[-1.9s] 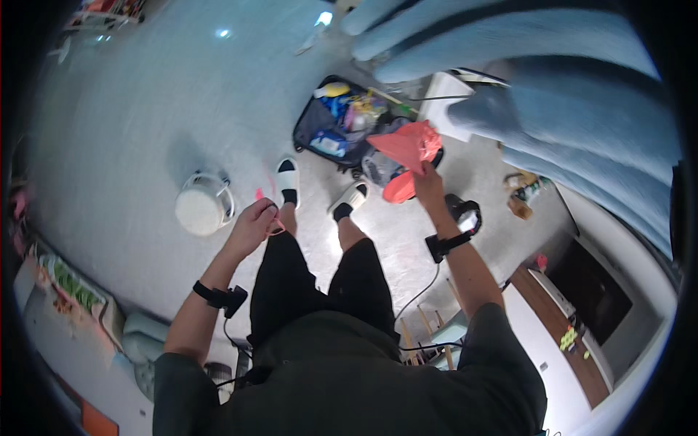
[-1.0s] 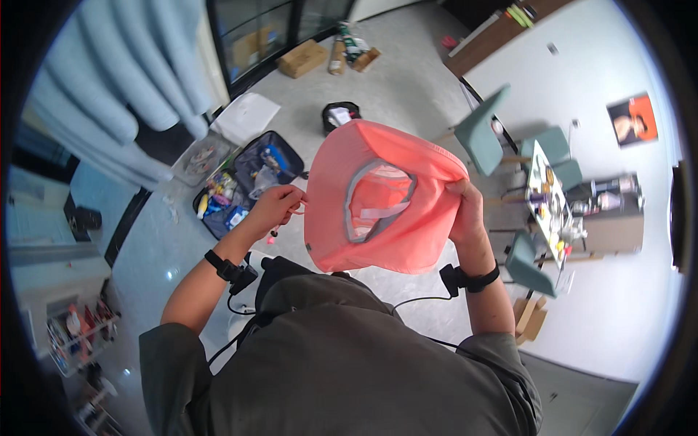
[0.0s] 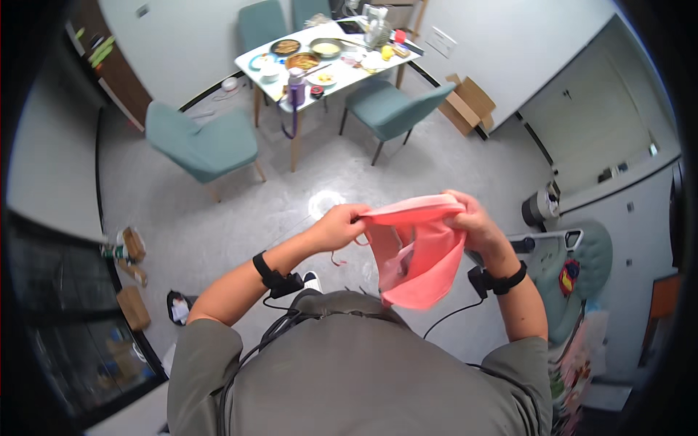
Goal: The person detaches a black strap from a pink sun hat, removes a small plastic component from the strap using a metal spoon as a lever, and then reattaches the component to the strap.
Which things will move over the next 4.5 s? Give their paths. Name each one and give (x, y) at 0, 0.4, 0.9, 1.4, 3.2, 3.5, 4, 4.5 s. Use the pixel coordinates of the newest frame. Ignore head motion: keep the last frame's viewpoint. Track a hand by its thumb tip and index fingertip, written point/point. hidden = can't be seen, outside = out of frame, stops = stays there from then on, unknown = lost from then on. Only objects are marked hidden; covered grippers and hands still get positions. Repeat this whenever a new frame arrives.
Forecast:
pink sun hat: (414, 249) (447, 132) (472, 79) (462, 78) (458, 39) stops
pink strap with black fittings: (344, 251) (377, 132) (426, 76) (419, 77) (425, 51) (435, 33) (442, 20) (439, 23)
left hand: (368, 222)/(376, 222) (399, 114)/(403, 121) (430, 67)/(431, 68) (421, 74)/(424, 77) (420, 42)/(421, 45) (429, 26)/(428, 27) (438, 18)/(436, 20) (434, 24)/(435, 26)
right hand: (447, 222)/(439, 209) (467, 159)/(463, 154) (476, 123)/(471, 119) (480, 101)/(476, 101) (438, 54)/(430, 55) (437, 28)/(437, 35) (447, 15)/(444, 19) (444, 9)/(442, 11)

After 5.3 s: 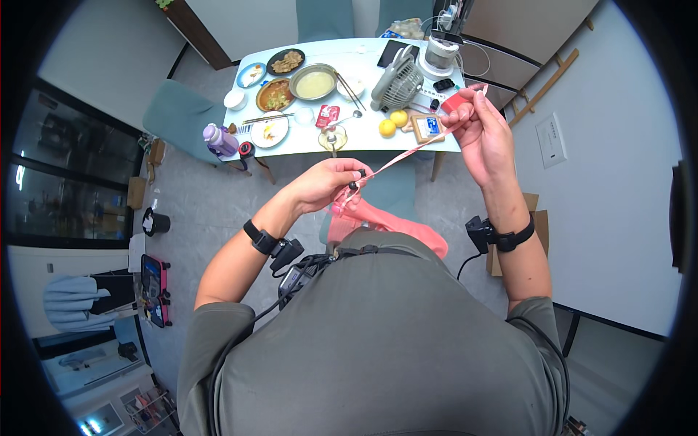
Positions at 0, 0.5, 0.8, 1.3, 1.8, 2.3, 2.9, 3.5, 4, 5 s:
pink strap with black fittings: (398, 159) (402, 165) (395, 183) (387, 136) (400, 194) (399, 209) (417, 240) (427, 235) (424, 222) (410, 214)
small black plastic clip: hidden hidden hidden (346, 140) (371, 146) (399, 177) (402, 194) (406, 181) (408, 170) (401, 167)
left hand: (362, 175)/(371, 176) (355, 171)/(365, 173) (336, 159)/(346, 159) (339, 136)/(338, 139) (361, 137)/(367, 148) (382, 177)/(376, 159) (392, 199)/(386, 195) (398, 190)/(382, 187) (397, 183)/(390, 181) (386, 188)/(385, 189)
right hand: (484, 94)/(459, 91) (496, 109)/(476, 104) (479, 133)/(451, 134) (438, 145)/(411, 151) (402, 165)/(395, 152) (410, 191)/(418, 165) (421, 208)/(423, 198) (411, 191)/(428, 171) (413, 183)/(422, 164) (405, 181)/(413, 162)

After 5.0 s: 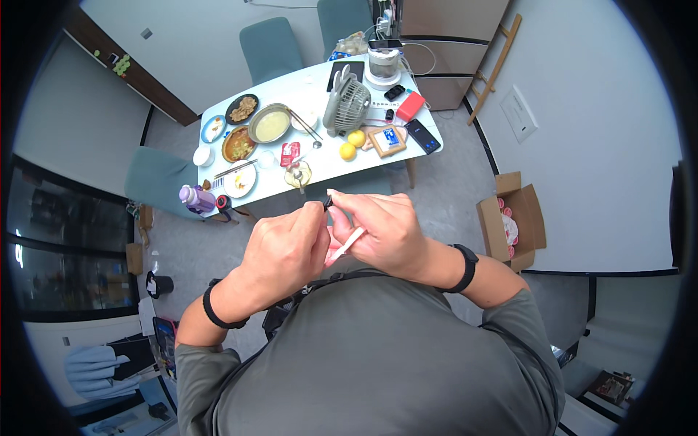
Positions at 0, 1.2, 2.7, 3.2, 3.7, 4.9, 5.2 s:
pink strap with black fittings: (347, 244) (328, 227) (314, 214) (294, 215) (288, 227) (239, 176) (244, 172)
metal spoon: (299, 180) (299, 180) (299, 180) (299, 180) (299, 180) (259, 161) (261, 165)
small black plastic clip: (327, 203) (319, 194) (307, 199) (289, 203) hidden (248, 178) (250, 189)
left hand: (321, 225)/(316, 228) (315, 209)/(316, 212) (302, 201)/(304, 214) (289, 206)/(296, 216) (276, 234)/(279, 243) (247, 183)/(254, 186) (240, 177)/(263, 191)
right hand: (336, 214)/(336, 196) (325, 207)/(327, 187) (310, 218)/(318, 215) (291, 216)/(295, 212) (314, 214)/(315, 211) (249, 177)/(251, 178) (253, 186)/(255, 182)

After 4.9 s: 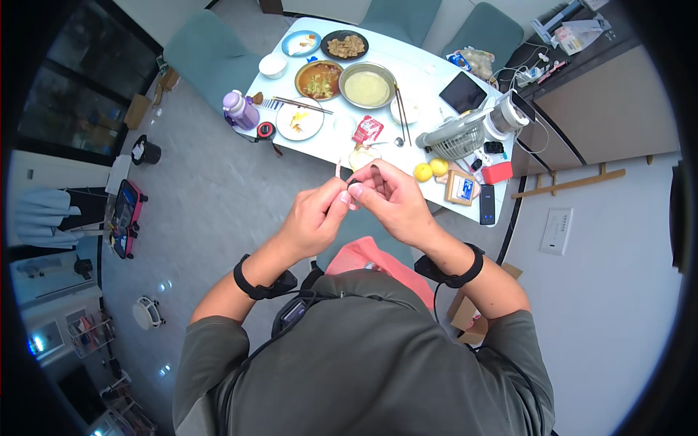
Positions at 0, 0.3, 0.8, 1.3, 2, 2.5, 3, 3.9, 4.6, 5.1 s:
pink strap with black fittings: (340, 174) (367, 201) (403, 302) (414, 324) (417, 311) (412, 310) (396, 312) (392, 333) hidden hidden
metal spoon: (377, 178) (399, 217) (434, 265) (448, 295) (465, 274) (467, 280) (461, 278) hidden (381, 341) (386, 339)
small black plastic clip: (350, 185) (362, 229) (393, 268) (391, 266) (401, 287) hidden hidden (382, 287) (347, 323) (355, 319)
left hand: (348, 193)/(350, 198) (363, 209)/(369, 229) (384, 273)/(393, 264) (381, 274)/(403, 241) (398, 277)/(399, 266) (391, 284)/(387, 288) (382, 280)/(385, 280) (371, 301)/(381, 301) (355, 338)/(349, 320) (378, 326)/(359, 317)
right hand: (354, 187)/(352, 184) (373, 234)/(375, 226) (393, 287)/(399, 266) (429, 302)/(426, 278) (426, 288)/(414, 279) (454, 265)/(437, 260) (427, 290)/(417, 279) (444, 311)/(417, 288) (394, 356)/(377, 359) (395, 348)/(385, 361)

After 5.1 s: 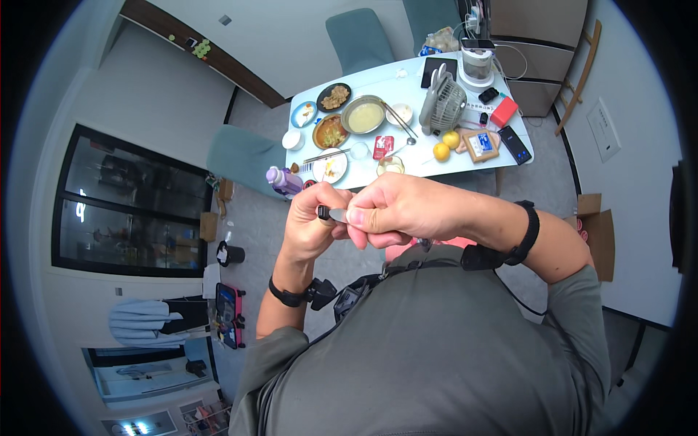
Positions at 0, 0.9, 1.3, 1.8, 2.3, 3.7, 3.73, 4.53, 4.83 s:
pink strap with black fittings: hidden (347, 187) (366, 203) (390, 200) (428, 192) (409, 168) (400, 138) stops
metal spoon: (347, 217) (372, 223) hidden hidden hidden (403, 158) (393, 155) (357, 200) (356, 204)
small black plastic clip: (324, 213) (364, 224) (377, 211) (388, 199) hidden (350, 186) (351, 184) (343, 202) (343, 205)
left hand: (338, 209)/(338, 219) (357, 215)/(360, 228) (352, 180)/(356, 196) (391, 207)/(395, 198) (357, 195)/(361, 186) (343, 191)/(348, 183) (343, 189)/(348, 180) (342, 214)/(344, 193) (343, 215)/(344, 197)
right hand: (352, 218)/(369, 247) (379, 223)/(393, 241) (383, 210)/(389, 222) (403, 211)/(407, 201) (421, 150)/(423, 160) (401, 154)/(405, 159) (392, 158)/(392, 171) (358, 202)/(368, 213) (360, 204)/(369, 218)

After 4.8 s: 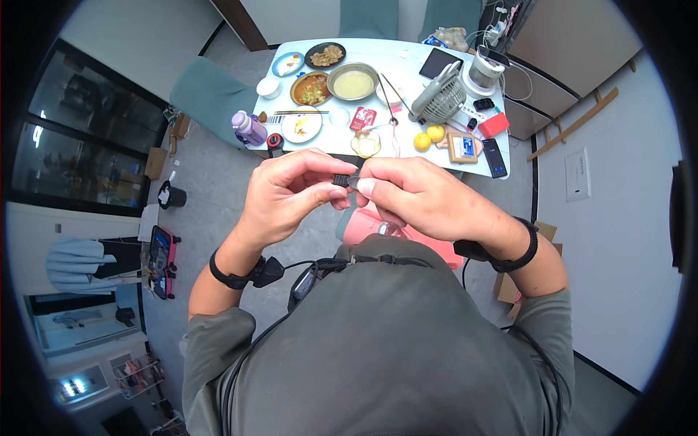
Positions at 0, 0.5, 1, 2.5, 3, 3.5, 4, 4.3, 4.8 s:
metal spoon: (360, 183) (368, 181) (372, 184) (426, 170) (433, 165) (456, 155) (451, 180) (446, 181) (457, 163)
small black plastic clip: (341, 180) (355, 180) (355, 183) (341, 167) (347, 165) (356, 189) (355, 169) (353, 163) (359, 136)
left hand: (339, 191)/(346, 170) (348, 186)/(357, 171) (351, 188)/(358, 176) (335, 179)/(338, 151) (342, 172)/(346, 147) (355, 182)/(351, 180) (353, 163)/(346, 162) (356, 161)/(344, 155) (357, 145)/(348, 123)
right hand: (369, 185)/(369, 201) (371, 184)/(384, 200) (374, 189)/(385, 208) (381, 185)/(380, 140) (390, 178)/(381, 140) (394, 194)/(399, 183) (386, 185)/(391, 174) (384, 180)/(388, 160) (389, 159)/(392, 121)

